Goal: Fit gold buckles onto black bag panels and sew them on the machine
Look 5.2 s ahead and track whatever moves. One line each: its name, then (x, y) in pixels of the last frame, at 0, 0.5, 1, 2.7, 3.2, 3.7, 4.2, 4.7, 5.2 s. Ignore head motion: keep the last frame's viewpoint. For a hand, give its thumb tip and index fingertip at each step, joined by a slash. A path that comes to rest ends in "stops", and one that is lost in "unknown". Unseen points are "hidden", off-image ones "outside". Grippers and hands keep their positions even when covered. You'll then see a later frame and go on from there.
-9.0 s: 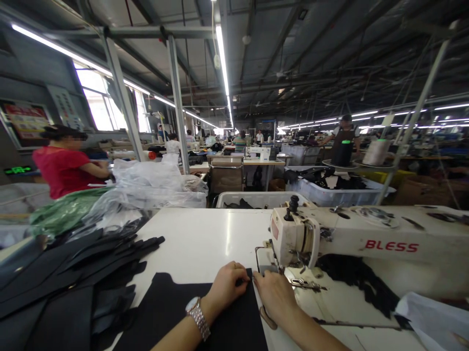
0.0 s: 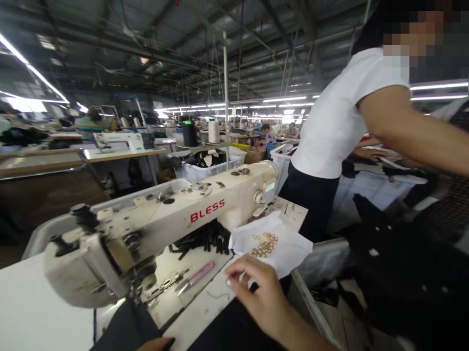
gold buckle: hidden (255, 236) (252, 235) hidden (153, 331) (150, 338) (140, 341) (135, 348) (127, 346)
small black strap loop: hidden hidden (162, 348) hidden hidden hidden (131, 342) (134, 345) (135, 340)
right hand: (232, 273)/(227, 272) (254, 232)/(257, 232) (253, 234)/(256, 236) (146, 338)/(159, 319) (150, 338)/(160, 318) (140, 345)/(157, 335) (141, 337)/(137, 341) (138, 344)/outside (141, 342)/(141, 343)

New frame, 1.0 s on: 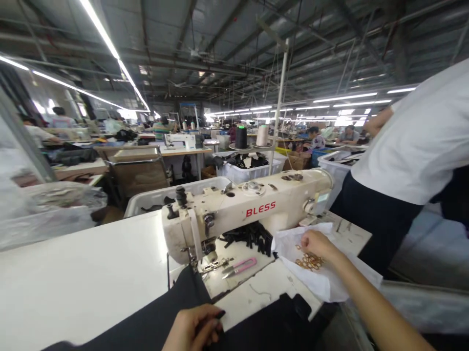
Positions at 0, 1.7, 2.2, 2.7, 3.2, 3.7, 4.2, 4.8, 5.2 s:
black bag panel: (172, 320) outside stops
gold buckle: (298, 246) hidden (217, 298) (213, 302) (206, 301) (204, 305) (198, 301) (197, 310) (197, 312)
small black strap loop: (219, 315) hidden hidden hidden (201, 299) (203, 302) (203, 299) (195, 309) (196, 308)
right hand: (299, 244)/(303, 247) (213, 301)/(217, 291) (219, 302)/(219, 290) (209, 304)/(216, 303) (208, 299)/(203, 301) (206, 303)/(207, 311) (207, 303)/(206, 304) (197, 301)/(202, 316) (195, 310)/(199, 315)

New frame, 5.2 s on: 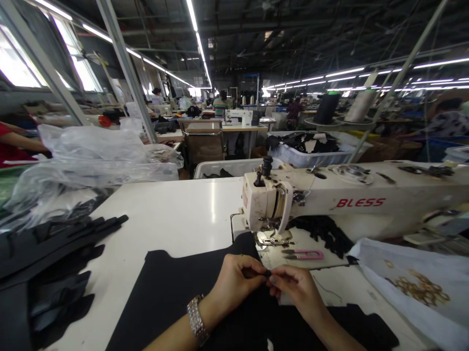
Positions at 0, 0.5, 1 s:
right hand: (268, 276)/(268, 280) (272, 269)/(273, 283) (278, 266)/(275, 284)

